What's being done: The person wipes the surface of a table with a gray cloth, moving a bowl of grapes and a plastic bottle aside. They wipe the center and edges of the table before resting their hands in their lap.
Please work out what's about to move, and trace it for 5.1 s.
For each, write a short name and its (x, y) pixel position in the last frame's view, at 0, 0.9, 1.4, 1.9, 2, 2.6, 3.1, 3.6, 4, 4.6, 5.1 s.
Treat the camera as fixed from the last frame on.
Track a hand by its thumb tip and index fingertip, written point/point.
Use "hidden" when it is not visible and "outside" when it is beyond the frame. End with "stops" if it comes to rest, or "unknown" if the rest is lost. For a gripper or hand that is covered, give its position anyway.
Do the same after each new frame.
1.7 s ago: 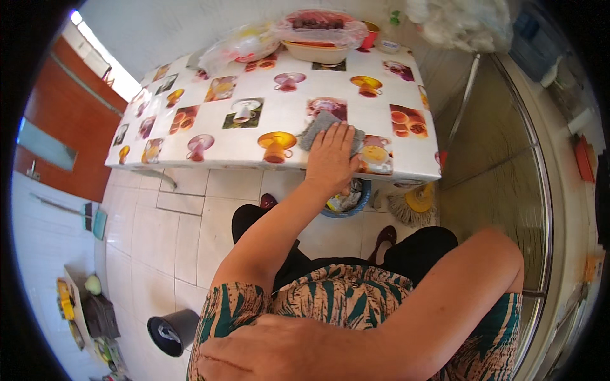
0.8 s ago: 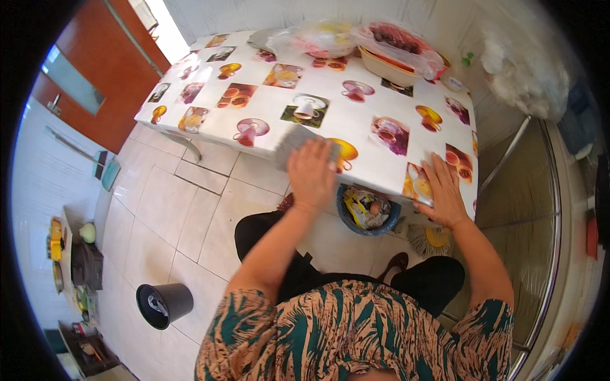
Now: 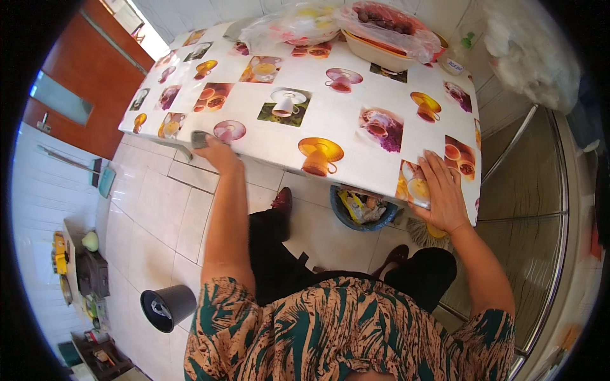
gray cleaning cloth: (202, 140) (220, 137) (243, 113) (245, 110) (245, 110) (251, 111) (252, 109) (249, 118) (254, 110) (245, 107) (270, 106)
left hand: (207, 133)/(198, 137) (243, 131)/(231, 113) (264, 130)/(260, 102) (261, 133)/(255, 110) (261, 131)/(254, 108) (279, 126)/(274, 100) (273, 129)/(274, 100) (253, 154)/(260, 127) (261, 142)/(275, 114) (262, 121)/(267, 89) (183, 105)/(184, 97)
right hand: (414, 201)/(424, 158) (380, 246)/(372, 235) (322, 255)/(324, 265) (311, 217)/(313, 227) (307, 213)/(308, 223) (293, 261)/(294, 259) (290, 260)/(291, 261) (282, 214)/(284, 218) (260, 213)/(264, 217) (262, 205)/(265, 196) (243, 118)/(260, 95)

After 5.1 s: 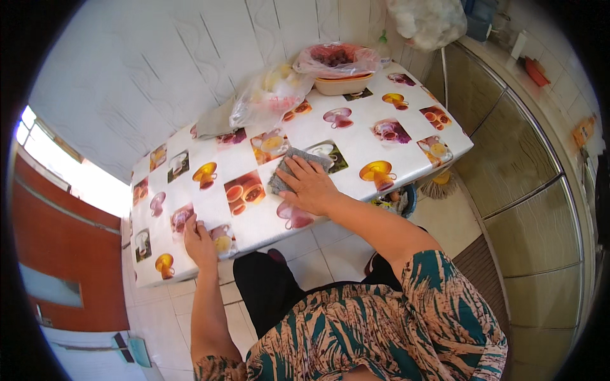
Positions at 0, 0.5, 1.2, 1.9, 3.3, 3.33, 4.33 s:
gray cleaning cloth: (298, 170) (382, 158) (388, 170) (233, 233) (246, 264) (242, 265) (265, 219)
right hand: (282, 194)/(281, 168) (369, 173)/(368, 152) (387, 190)/(377, 164) (240, 250)/(218, 244) (246, 258)/(245, 255) (244, 259)/(242, 255) (268, 241)/(255, 216)

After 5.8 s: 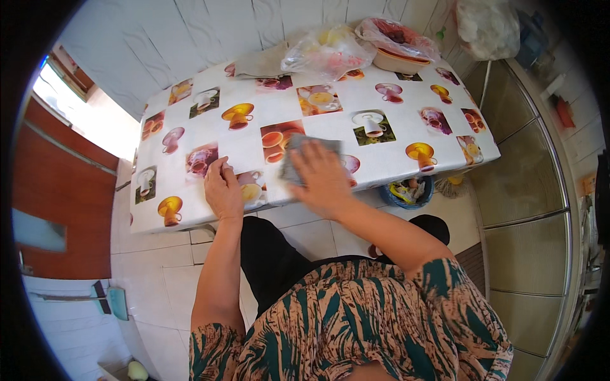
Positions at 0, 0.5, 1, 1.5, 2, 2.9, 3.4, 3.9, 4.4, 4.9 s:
gray cleaning cloth: (310, 159) (274, 172) (157, 209) (292, 166) (167, 212) (292, 170) (152, 210) (162, 222) (269, 190) (256, 195)
left hand: (226, 167)/(225, 161) (286, 165)/(270, 140) (184, 183)/(163, 176) (341, 176)/(317, 146) (187, 208)/(177, 193) (333, 178)/(324, 157) (159, 202)/(142, 206) (162, 216)/(161, 220) (261, 185)/(262, 194) (229, 193)/(234, 179)
right hand: (294, 184)/(299, 150) (363, 142)/(373, 122) stops

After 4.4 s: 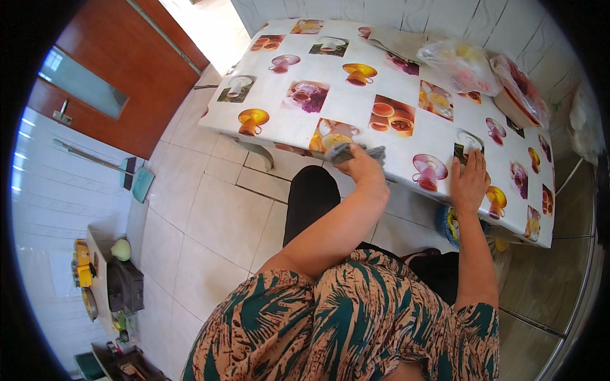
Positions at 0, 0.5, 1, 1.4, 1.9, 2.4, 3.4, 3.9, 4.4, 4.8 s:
gray cleaning cloth: (353, 153) (337, 152) (200, 123) (239, 99) (423, 118) (257, 62) (379, 69) (390, 47) (288, 31) (266, 33)
left hand: (349, 145)/(343, 154) (313, 136)/(324, 127) (209, 122)/(205, 124) (258, 98)/(251, 82) (436, 139)/(443, 117) (282, 60)/(271, 50) (394, 84)/(396, 67) (401, 61)/(400, 50) (303, 35)/(297, 24) (280, 28)/(264, 24)
right hand: (457, 161)/(473, 150) (458, 163)/(474, 152) (457, 167)/(473, 154) (435, 161)/(449, 136) (431, 164)/(448, 139) (430, 166)/(448, 139) (429, 172)/(447, 143) (431, 171)/(448, 142) (433, 176)/(450, 147) (436, 178)/(452, 150)

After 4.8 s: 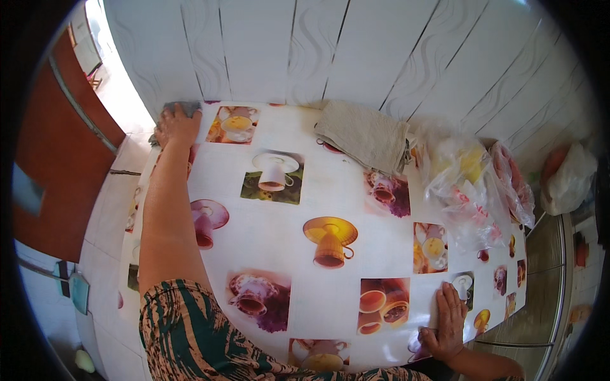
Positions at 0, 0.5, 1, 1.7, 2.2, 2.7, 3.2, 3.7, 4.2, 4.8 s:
gray cleaning cloth: (177, 120) (202, 125) (388, 231) (195, 228) (375, 242) (155, 187) (130, 268) (273, 333) (267, 325) (363, 282)
left hand: (196, 113)/(175, 104) (225, 129)/(217, 109) (403, 252)/(405, 223) (220, 239)/(207, 210) (388, 264)/(392, 234) (174, 185)/(158, 165) (142, 270)/(125, 249) (305, 342)/(300, 321) (292, 335)/(287, 313) (374, 300)/(382, 273)
right hand: (424, 330)/(441, 293) (421, 330)/(440, 295) (418, 318)/(438, 286) (417, 318)/(437, 285) (422, 316)/(439, 285) (424, 319)/(441, 287) (421, 310)/(439, 281) (429, 308)/(443, 279) (487, 291)/(475, 290) (480, 303)/(471, 308)

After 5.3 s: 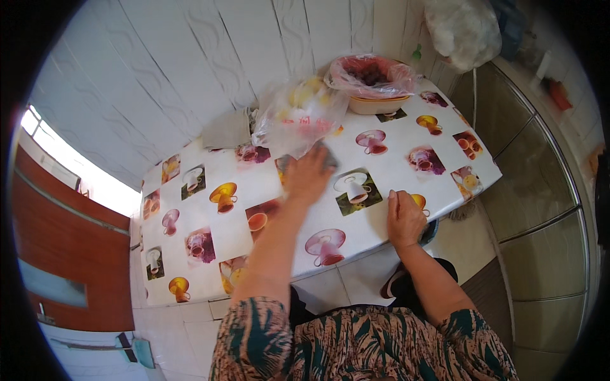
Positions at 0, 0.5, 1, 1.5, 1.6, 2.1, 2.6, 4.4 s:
gray cleaning cloth: (308, 163) (154, 263) (219, 212) (178, 173) (172, 171) (150, 186) (176, 199) (309, 234)
left hand: (327, 171)/(318, 150) (162, 257)/(149, 252) (239, 221)/(227, 198) (192, 170)/(181, 161) (185, 167)/(174, 160) (158, 176)/(146, 177) (190, 196)/(178, 185) (335, 248)/(320, 218)
right hand: (392, 193)/(396, 203) (393, 191)/(396, 199) (398, 192)/(401, 198) (413, 197)/(413, 201) (416, 197)/(415, 203) (418, 197)/(418, 203) (406, 194)/(408, 197) (393, 189)/(397, 192)

